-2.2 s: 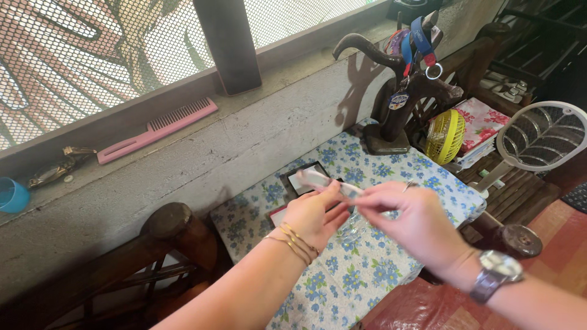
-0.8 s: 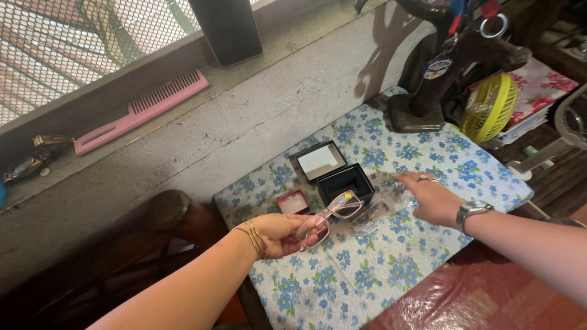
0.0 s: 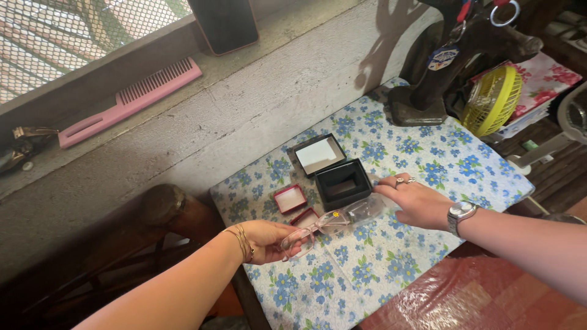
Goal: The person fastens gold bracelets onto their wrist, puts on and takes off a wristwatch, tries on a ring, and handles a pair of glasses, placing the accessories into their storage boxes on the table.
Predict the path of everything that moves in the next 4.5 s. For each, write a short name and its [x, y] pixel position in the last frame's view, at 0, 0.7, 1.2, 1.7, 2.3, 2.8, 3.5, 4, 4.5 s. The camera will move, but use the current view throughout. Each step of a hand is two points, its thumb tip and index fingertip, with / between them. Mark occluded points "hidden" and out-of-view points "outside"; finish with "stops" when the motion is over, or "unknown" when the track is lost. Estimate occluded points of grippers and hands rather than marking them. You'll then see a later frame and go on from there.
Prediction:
clear pink-framed glasses: [316, 229] [338, 229] [349, 229] [350, 221] [364, 222] [362, 220] [358, 229] stops
clear plastic glasses case: [365, 210] [360, 220] [361, 225] [355, 220] [365, 222] [364, 220] [358, 230] stops
black watch box: [343, 184] [343, 184] [343, 184] [343, 184] [343, 184] [343, 184] [343, 184] [345, 179] [337, 206]
left hand: [299, 231]/[305, 234] [322, 224]/[327, 223] [328, 223]/[338, 222] [327, 220]/[328, 215] [332, 223]/[339, 219] [337, 228]/[333, 226] [321, 225]/[316, 220] [329, 199]/[333, 199] [307, 170]/[309, 174]
right hand: [402, 214]/[374, 187] [390, 228]/[362, 199] [392, 231]/[367, 202] [383, 223]/[380, 183] [402, 200]/[390, 195] [395, 203]/[389, 197] [393, 184]/[394, 179] [368, 170]/[362, 163] [354, 183]/[347, 182]

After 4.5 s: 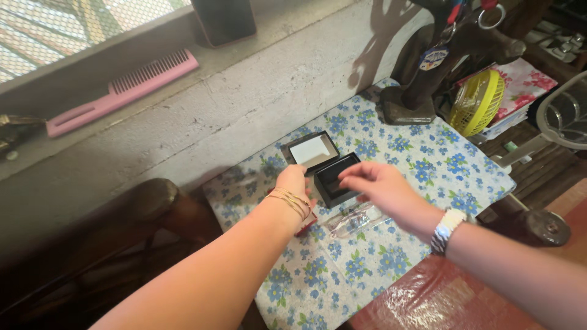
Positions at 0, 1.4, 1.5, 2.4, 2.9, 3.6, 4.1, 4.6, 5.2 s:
gold chain bracelet: hidden [296, 191] [297, 191] [299, 184] [304, 184] [313, 175] [322, 161] [322, 168] [323, 170]
left hand: [301, 168]/[303, 172] [307, 139]/[309, 136] [308, 140]/[309, 135] [309, 132]/[308, 123] [315, 131]/[313, 123] [334, 94]/[331, 95] [349, 46]/[347, 63] [339, 62]/[341, 79] [325, 74]/[334, 85]
right hand: [348, 180]/[342, 178] [339, 198]/[334, 195] [338, 198]/[333, 197] [340, 188]/[339, 189] [338, 189]/[343, 190] [346, 181]/[341, 184] [357, 166]/[350, 165] [356, 172]/[363, 175] [367, 164]/[368, 163]

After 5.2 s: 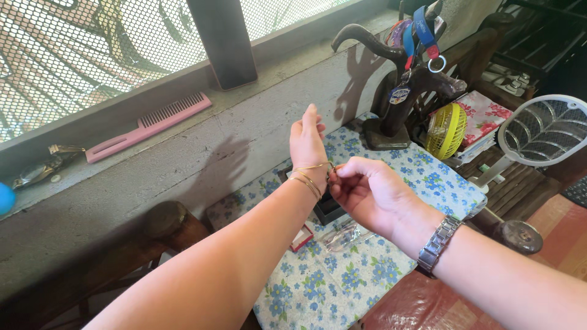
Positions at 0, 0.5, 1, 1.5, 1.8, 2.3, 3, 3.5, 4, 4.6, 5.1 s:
gold chain bracelet: [313, 175] [315, 173] [314, 163] [315, 153] [320, 161] [322, 154] [322, 153] [324, 153] [325, 154] [324, 151] [325, 148]
left hand: [311, 107]/[318, 116] [318, 131]/[318, 135] [318, 118]/[314, 120] [325, 97]/[320, 99] [341, 116]/[330, 109] [334, 117]/[328, 110] [330, 120]/[323, 112] [333, 121]/[324, 112] [333, 121]/[325, 113] [323, 112]/[315, 103] [318, 101]/[310, 87]
right hand: [344, 169]/[345, 168] [349, 164]/[346, 164] [345, 162]/[337, 160] [336, 143]/[328, 140] [330, 139]/[322, 130] [344, 144]/[340, 142] [343, 155]/[339, 149] [345, 157]/[340, 152] [342, 161]/[343, 152] [342, 155]/[343, 152] [346, 145]/[342, 150]

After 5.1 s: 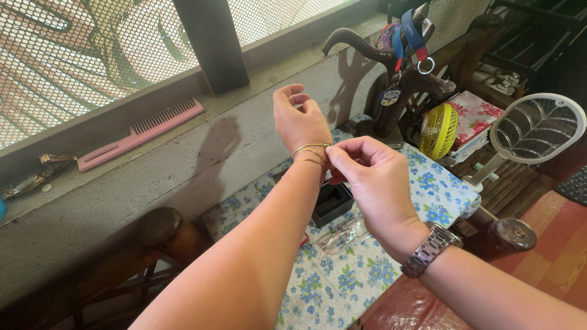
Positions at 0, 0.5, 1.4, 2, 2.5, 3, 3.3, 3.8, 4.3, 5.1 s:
gold chain bracelet: [313, 152] [318, 155] [321, 150] [306, 178] [308, 181] [305, 193] [314, 188] [327, 180] [316, 186] [335, 164]
left hand: [306, 105]/[298, 91] [311, 110]/[301, 102] [349, 88]/[347, 81] [358, 145]/[368, 144] [345, 120]/[355, 120] [367, 164]/[382, 164] [355, 162]/[372, 163] [349, 146]/[373, 139] [351, 140]/[369, 137] [360, 115]/[370, 121]
right hand: [333, 149]/[330, 154] [348, 148]/[346, 154] [348, 168]/[339, 164] [392, 59]/[376, 41] [394, 161]/[386, 158] [401, 22]/[398, 13] unknown

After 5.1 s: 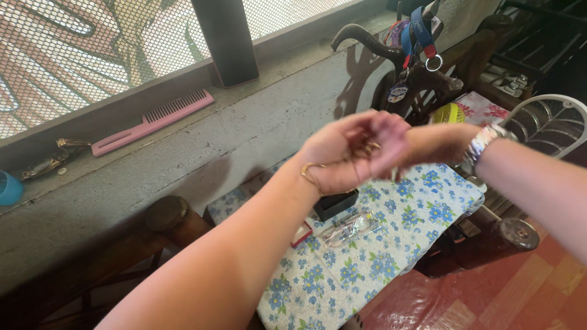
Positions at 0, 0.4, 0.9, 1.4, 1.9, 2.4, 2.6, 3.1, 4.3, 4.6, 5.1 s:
gold chain bracelet: [344, 160] [329, 180] [339, 180] [315, 182] [296, 216] [301, 220] [303, 222] [307, 226] stops
left hand: [371, 111]/[382, 117] [326, 154]/[338, 151] [341, 156]/[352, 151] [305, 178]/[310, 173] [285, 214]/[288, 212] [288, 211]/[293, 213] [290, 207]/[296, 216] [292, 222]/[294, 220] [322, 185]/[336, 184] [344, 212]/[360, 188] [352, 217]/[355, 200]
right hand: [381, 172]/[377, 173] [419, 109]/[415, 123] [366, 130]/[361, 131] [331, 166]/[325, 162] [348, 193]/[344, 195] [352, 205]/[346, 207] [350, 211]/[343, 212] [327, 231]/[322, 228] [342, 223]/[322, 226] [365, 264]/[336, 243] [373, 285]/[334, 262]

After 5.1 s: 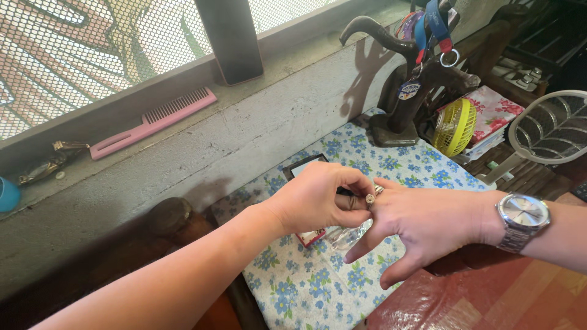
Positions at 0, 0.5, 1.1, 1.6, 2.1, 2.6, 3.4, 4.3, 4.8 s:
ring with round face: [370, 199] [367, 196] [361, 189] [345, 189] [306, 211] [307, 218] [309, 229] stops
left hand: [364, 219]/[367, 200] [358, 217]/[366, 194] [362, 206]/[364, 188] [341, 195]/[345, 190] [307, 218]/[304, 208] [307, 230]/[308, 217] [331, 175]/[328, 174] [396, 200]/[392, 202] [389, 203]/[396, 203]
right hand: [386, 290]/[344, 265] [396, 288]/[353, 262] [400, 277]/[354, 248] [383, 262]/[348, 234] [375, 244]/[353, 232] [382, 254]/[362, 241] [381, 264]/[349, 249] [422, 307]/[386, 297] [425, 310]/[390, 307]

